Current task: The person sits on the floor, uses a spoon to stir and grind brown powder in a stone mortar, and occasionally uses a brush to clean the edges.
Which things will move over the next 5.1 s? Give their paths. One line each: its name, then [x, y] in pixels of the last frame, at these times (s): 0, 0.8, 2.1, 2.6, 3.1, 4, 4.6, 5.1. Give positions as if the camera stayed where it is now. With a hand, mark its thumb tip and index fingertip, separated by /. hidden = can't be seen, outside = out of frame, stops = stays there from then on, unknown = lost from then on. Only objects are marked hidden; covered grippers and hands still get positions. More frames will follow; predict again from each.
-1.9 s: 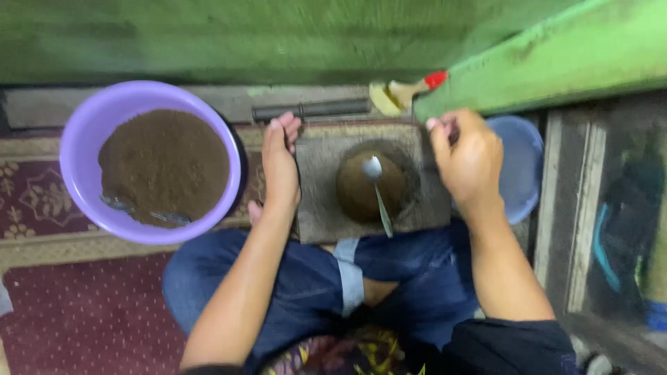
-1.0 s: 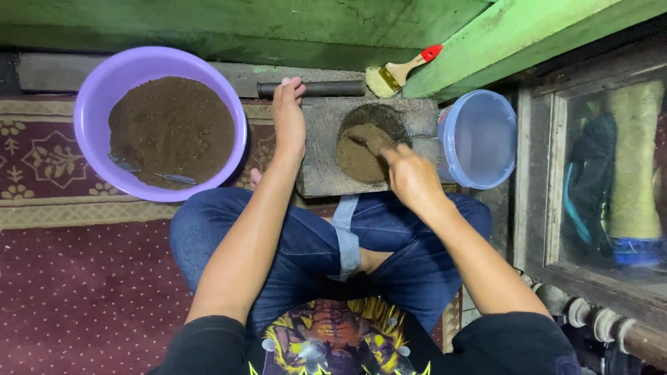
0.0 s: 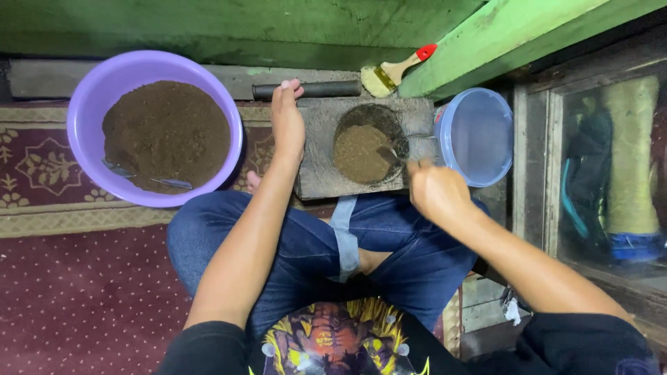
metal spoon: [398, 158] [388, 158] [386, 156] [364, 153] [368, 162] [374, 150] [398, 157] [391, 151]
right hand: [419, 176]/[417, 171] [417, 181]/[407, 165] [413, 176]/[398, 166] [393, 172]/[376, 161] [404, 172]/[386, 167] [405, 164]/[387, 157] [416, 168]/[415, 167] [418, 168]/[409, 157]

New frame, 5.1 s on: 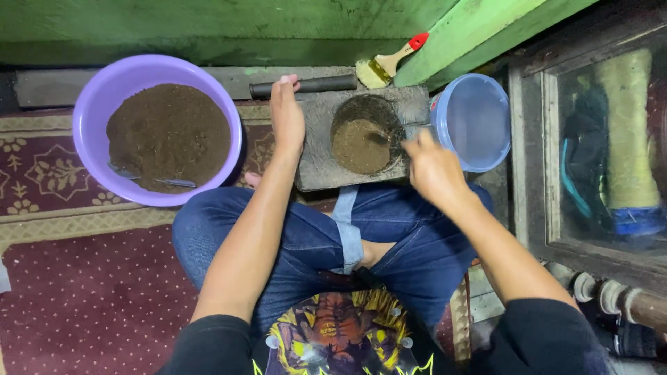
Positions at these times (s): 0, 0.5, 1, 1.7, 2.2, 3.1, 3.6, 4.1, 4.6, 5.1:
metal spoon: [390, 143] [380, 126] [366, 137] [367, 129] [355, 137] [356, 149] [368, 156] [369, 154] [366, 126] [366, 117]
right hand: [417, 158]/[407, 148] [405, 142]/[393, 130] [394, 148]/[378, 142] [393, 136]/[374, 131] [390, 142]/[365, 137] [389, 146]/[364, 148] [399, 153]/[377, 155] [401, 152]/[379, 153] [400, 125]/[378, 124] [391, 114]/[375, 114]

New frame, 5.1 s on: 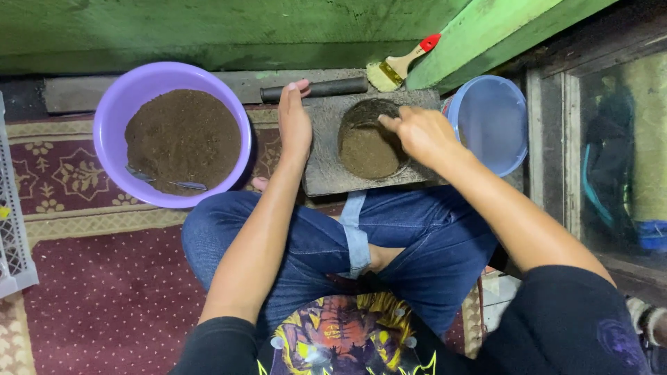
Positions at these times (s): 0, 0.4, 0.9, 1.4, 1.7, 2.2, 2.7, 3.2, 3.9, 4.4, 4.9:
metal spoon: [375, 124] [390, 131] [379, 134] [377, 137] [386, 129] [402, 142] [401, 114] [400, 119] [397, 136] [384, 145] [403, 126]
left hand: [291, 84]/[307, 75] [296, 87]/[312, 80] [302, 92]/[310, 84] [330, 126]/[319, 110] [332, 126]/[321, 109] [329, 115]/[316, 96] [326, 116]/[312, 95] [323, 112]/[310, 91] [321, 111]/[308, 89] stops
right hand: [400, 120]/[385, 120] [419, 137]/[400, 132] [399, 145]/[383, 139] [396, 151]/[398, 142] [405, 138]/[401, 136] [424, 149]/[424, 153] [423, 129]/[408, 120] [408, 124]/[417, 133] [419, 142]/[421, 140] [412, 148]/[395, 146] [420, 126]/[425, 134]

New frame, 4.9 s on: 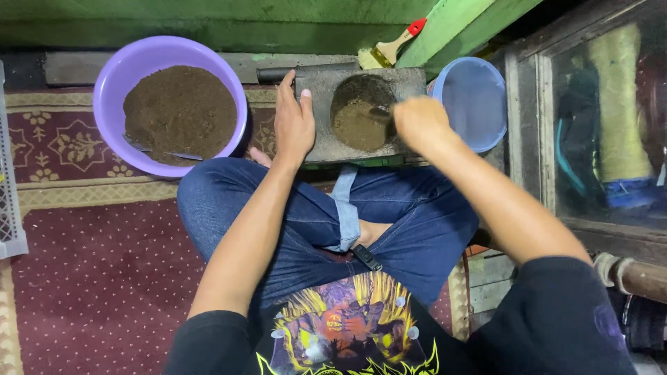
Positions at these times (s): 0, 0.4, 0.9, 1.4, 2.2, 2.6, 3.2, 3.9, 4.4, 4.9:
metal spoon: [386, 114] [384, 118] [385, 109] [381, 118] [374, 140] [376, 130] [387, 119] [475, 118] [477, 112] [382, 119]
left hand: [302, 92]/[292, 71] [303, 93]/[289, 72] [304, 91]/[289, 70] [303, 90]/[291, 69] [308, 84]/[305, 62] [309, 81]/[316, 65] [333, 80]/[350, 85] [450, 47]/[461, 67] [446, 73]/[446, 63] [324, 61]/[331, 44]
right hand: [402, 113]/[408, 121] [398, 111]/[407, 114] [398, 102]/[408, 104] [399, 121]/[393, 116] [384, 140]/[378, 137] [388, 132]/[382, 131] [406, 125]/[397, 122] [496, 132]/[483, 127] [486, 137]/[482, 124] [391, 137]/[388, 126]

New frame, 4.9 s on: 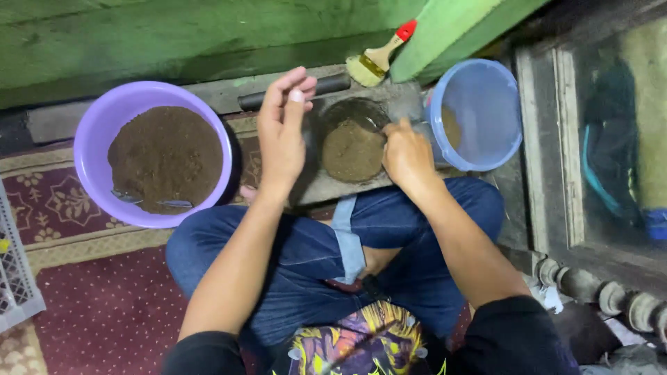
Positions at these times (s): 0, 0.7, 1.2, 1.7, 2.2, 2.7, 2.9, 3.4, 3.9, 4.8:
metal spoon: [379, 127] [365, 148] [377, 157] [380, 148] [377, 161] [373, 166] [373, 166] [385, 153] [486, 141] [372, 137]
left hand: [296, 93]/[303, 71] [290, 85]/[296, 63] [297, 91]/[301, 69] [303, 96]/[306, 72] [304, 93]/[308, 70] [307, 94]/[310, 69] [315, 101]/[322, 80] [334, 119]/[353, 118] [446, 72]/[456, 84] [299, 100]/[303, 79]
right hand: [391, 146]/[387, 134] [387, 158]/[384, 152] [406, 165]/[392, 152] [400, 159]/[399, 153] [395, 169]/[394, 164] [389, 168]/[388, 166] [390, 167]/[385, 166] [409, 157]/[395, 154] [515, 162]/[497, 149] [388, 157]/[382, 145]

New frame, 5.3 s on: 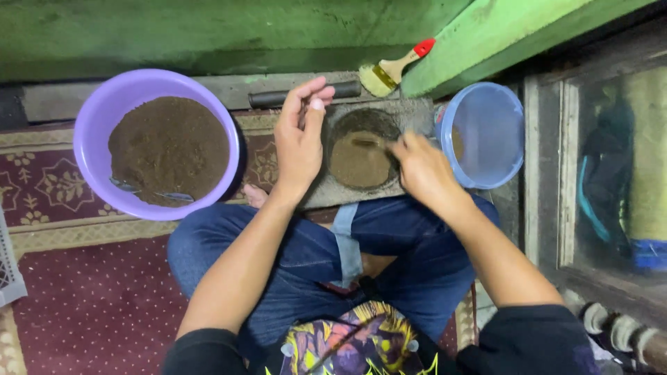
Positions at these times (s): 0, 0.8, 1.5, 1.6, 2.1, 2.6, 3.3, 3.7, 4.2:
metal spoon: [377, 145] [370, 176] [392, 151] [392, 155] [385, 176] [380, 180] [398, 164] [478, 146] [488, 140]
left hand: [317, 102]/[323, 81] [322, 106]/[331, 86] [330, 111]/[340, 93] [330, 110]/[340, 92] [337, 114]/[348, 96] [332, 112]/[343, 94] [351, 121]/[363, 116] [441, 99]/[455, 111] [488, 103]/[488, 98]
right hand: [402, 156]/[392, 149] [400, 184]/[385, 180] [415, 158]/[410, 154] [411, 166]/[407, 162] [401, 183]/[405, 182] [395, 184]/[392, 181] [424, 171]/[410, 168] [506, 163]/[492, 154] [499, 169]/[496, 147]

